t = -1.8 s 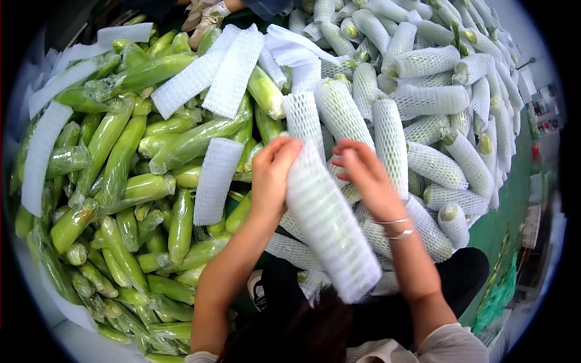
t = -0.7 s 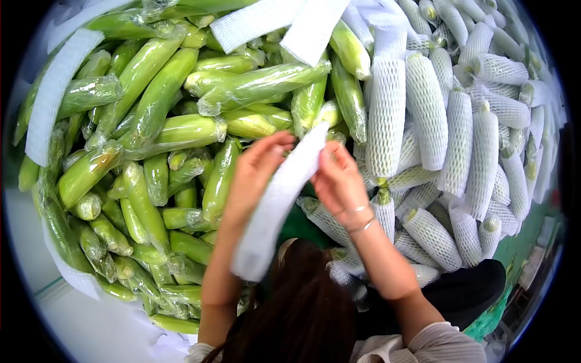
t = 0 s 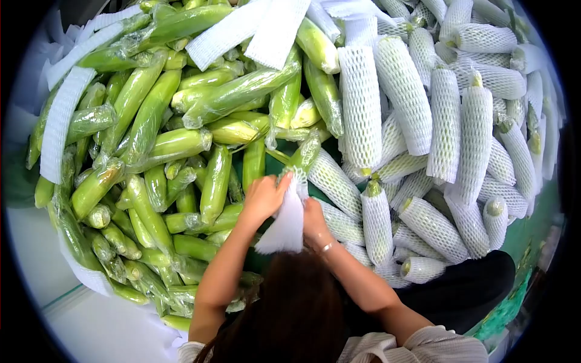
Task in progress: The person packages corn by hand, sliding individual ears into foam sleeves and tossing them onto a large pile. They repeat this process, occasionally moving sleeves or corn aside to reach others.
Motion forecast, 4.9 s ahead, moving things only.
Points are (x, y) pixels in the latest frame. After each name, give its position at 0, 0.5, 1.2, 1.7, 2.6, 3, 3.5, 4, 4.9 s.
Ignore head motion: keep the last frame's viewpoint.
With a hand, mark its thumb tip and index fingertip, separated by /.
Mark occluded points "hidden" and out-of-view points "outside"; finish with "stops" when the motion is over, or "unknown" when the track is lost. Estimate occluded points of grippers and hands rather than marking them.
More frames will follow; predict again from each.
white foam net sleeve: (286, 216) (297, 192) (374, 127) (499, 142) stops
plastic-wrapped green ear of corn: (305, 154) (296, 170) (372, 124) (499, 142) stops
white foam net sleeve: (278, 29) (278, 29) (278, 29) (312, 122) (212, 124) (294, 252) (310, 185) (302, 201) (518, 141)
plastic-wrapped green ear of corn: (241, 93) (241, 93) (241, 93) (241, 93) (245, 89) (299, 201) (306, 181) (302, 204) (518, 141)
white foam net sleeve: (227, 34) (227, 34) (227, 34) (227, 34) (227, 34) (227, 34) (227, 34) (227, 34) (305, 94)
left hand: (287, 175)/(274, 183) (268, 166)/(285, 168) (315, 149)/(312, 146) (265, 154)/(259, 135) (215, 92)/(197, 101) (289, 224)/(297, 227) (278, 170)/(281, 177) (290, 169)/(285, 166) (268, 131)/(262, 122)
right hand: (293, 203)/(286, 202) (301, 149)/(301, 160) (381, 183)/(388, 151) (376, 95)/(401, 46) (223, 127)/(221, 119) (304, 229)/(312, 227) (310, 167)/(313, 172) (308, 212)/(304, 170) (339, 105)/(374, 41)

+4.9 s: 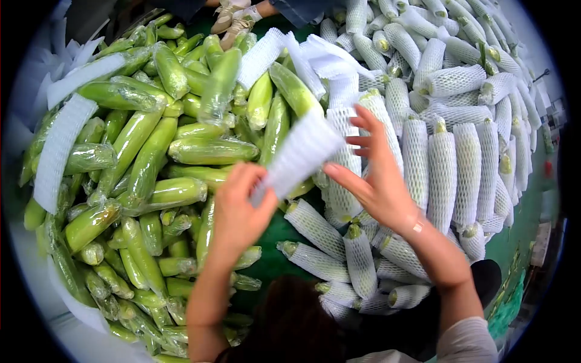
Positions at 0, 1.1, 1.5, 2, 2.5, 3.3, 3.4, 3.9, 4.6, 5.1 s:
white foam net sleeve: (300, 156) (242, 196) (265, 294) (282, 270) (260, 260) (285, 259) (292, 259) (292, 272) (513, 114) hidden
plastic-wrapped green ear of corn: hidden (272, 128) (281, 246) (272, 246) (261, 243) (285, 257) (292, 259) (293, 272) (513, 114) hidden
white foam net sleeve: (304, 65) (304, 65) (304, 65) (304, 65) (304, 65) (304, 65) (304, 65) (304, 65) (303, 64) (279, 193)
left hand: (269, 189)/(263, 181) (255, 148)/(270, 162) (276, 259)/(288, 272) (252, 227)/(260, 239) (246, 212)/(254, 220) (262, 237)/(268, 246) (261, 237)/(266, 248) (283, 226)/(283, 223) (303, 57)/(280, 54) (265, 189)/(269, 172)
right hand: (331, 169)/(360, 113) (286, 178)/(296, 178) (298, 266)/(298, 254) (277, 228)/(277, 230) (278, 217)/(281, 224) (279, 225)/(281, 226) (282, 223)/(284, 221) (309, 274)/(303, 235) (504, 155)/(511, 119) (294, 154)/(300, 114)

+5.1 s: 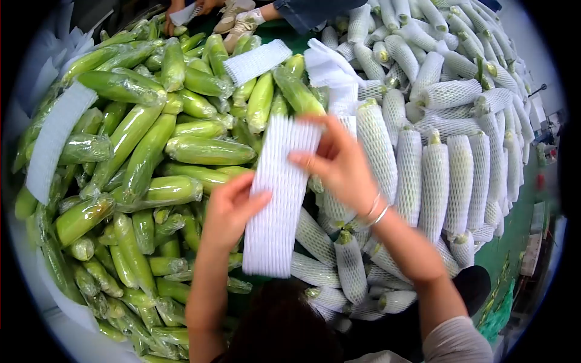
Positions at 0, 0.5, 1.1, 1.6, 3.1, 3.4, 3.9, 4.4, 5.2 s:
white foam net sleeve: (280, 195) (304, 216) (245, 230) (270, 264) hidden hidden hidden hidden hidden
plastic-wrapped green ear of corn: (280, 107) (280, 107) (285, 166) (285, 237) hidden hidden hidden hidden hidden
white foam net sleeve: hidden hidden hidden hidden (346, 87) (293, 223) (287, 176) (296, 220) (268, 290)
plastic-wrapped green ear of corn: hidden hidden hidden hidden hidden hidden hidden (313, 153) (273, 248)
left hand: (265, 191)/(269, 174) (256, 182)/(259, 177) (265, 178)/(284, 187) (258, 232)/(263, 242) (334, 80)/(344, 71) (240, 133)/(254, 114) (283, 136)/(280, 142) (316, 165)/(308, 175) (261, 248)/(273, 249)
right hand: (297, 158)/(303, 119) (283, 187)/(284, 189) (279, 207)/(296, 183) (284, 224)/(284, 233) (383, 129)/(398, 62) (291, 162)/(287, 140) (336, 145)/(331, 151) (322, 192)/(327, 198) (278, 244)/(276, 242)

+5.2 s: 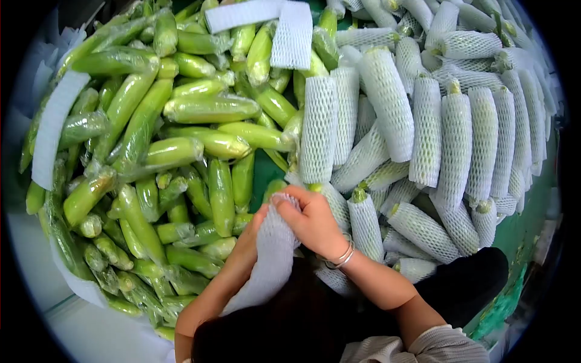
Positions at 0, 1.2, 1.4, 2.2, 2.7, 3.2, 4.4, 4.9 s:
white foam net sleeve: (270, 254) hidden (539, 87) hidden hidden hidden hidden hidden
plastic-wrapped green ear of corn: (276, 207) hidden (540, 91) hidden hidden hidden hidden hidden
white foam net sleeve: (292, 34) (292, 34) (292, 34) (322, 35) (373, 224) (314, 205) (248, 81) (274, 89)
plastic-wrapped green ear of corn: hidden hidden hidden hidden hidden hidden (266, 102) (275, 88)
ear of corn in white foam sleeve: hidden hidden hidden hidden (372, 226) (373, 190) stops
left hand: (263, 207)/(278, 208) (288, 166)/(287, 179) (259, 152)/(261, 165) (333, 156)/(305, 120) (372, 235)/(387, 213) (281, 140)/(289, 138) (245, 89)/(255, 86) (260, 103)/(249, 102)

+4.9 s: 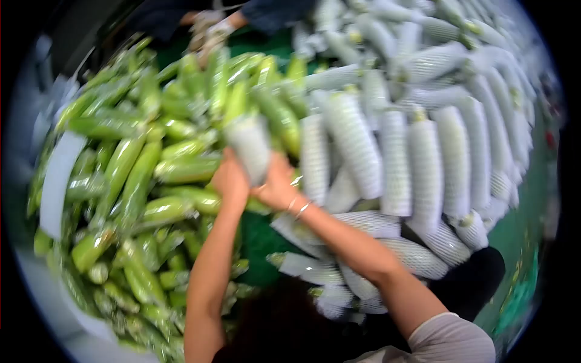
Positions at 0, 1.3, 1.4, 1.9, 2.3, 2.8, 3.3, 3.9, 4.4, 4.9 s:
white foam net sleeve: (249, 147) (504, 55) (482, 61) hidden hidden hidden hidden hidden hidden hidden
plastic-wrapped green ear of corn: (249, 147) (504, 55) (482, 61) hidden hidden hidden hidden hidden hidden hidden
white foam net sleeve: (56, 181) (155, 139) (283, 201) (251, 200) (292, 156) (271, 195) (243, 157) (256, 163) (295, 233) (276, 208)
plastic-wrapped green ear of corn: hidden hidden hidden hidden hidden hidden hidden (280, 174) (272, 209) (275, 207)
left hand: (239, 159)/(230, 158) (127, 180)/(120, 165) (259, 200)/(256, 187) (250, 185)/(261, 170) (276, 165)/(278, 158) (282, 195)/(284, 191) (247, 155)/(258, 151) (264, 160)/(262, 151) (250, 203)/(258, 207) (261, 205)/(254, 204)
right hand: (253, 185)/(265, 152) (469, 57)/(478, 33) (314, 173)/(316, 120) (272, 168)/(280, 161) (312, 183)/(309, 181) (285, 208)/(289, 206) (271, 149)/(282, 159) (283, 152)/(292, 151) (284, 193)/(287, 200) (285, 198)/(285, 185)

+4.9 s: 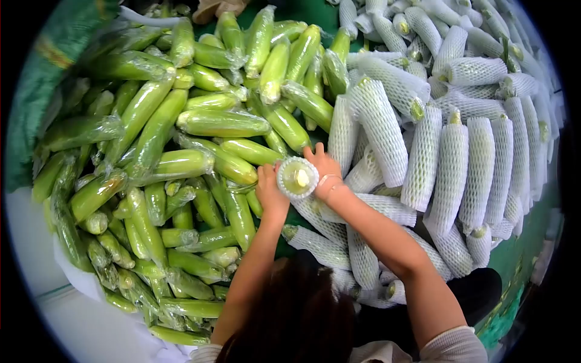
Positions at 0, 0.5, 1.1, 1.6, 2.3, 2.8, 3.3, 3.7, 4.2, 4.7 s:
white foam net sleeve: (298, 179) (444, 53) (463, 41) hidden hidden hidden hidden hidden hidden hidden
plastic-wrapped green ear of corn: (298, 177) (444, 53) (463, 41) hidden hidden hidden hidden hidden hidden hidden
white foam net sleeve: (77, 277) (77, 277) (231, 172) (255, 136) (283, 46) (281, 120) (294, 145) (267, 159) (360, 110) hidden
plastic-wrapped green ear of corn: hidden hidden hidden hidden hidden (301, 124) (305, 139) (288, 144) (362, 102) hidden
left hand: (284, 172)/(277, 170) (101, 257)/(81, 257) (220, 228)/(188, 197) (284, 108)/(287, 96) (293, 47)/(289, 38) (287, 121)/(287, 118) (316, 137)/(306, 125) (270, 133)/(296, 118) (357, 133)/(363, 129) (269, 127)/(266, 122)
right hand: (310, 170)/(311, 156) (454, 79)/(455, 75) (447, 55)/(443, 40) (303, 96)/(306, 91) (321, 61)/(312, 65) (314, 107)/(323, 120) (325, 103)/(330, 113) (324, 130)/(333, 138) (375, 162)/(394, 105) (521, 50)/(524, 40)

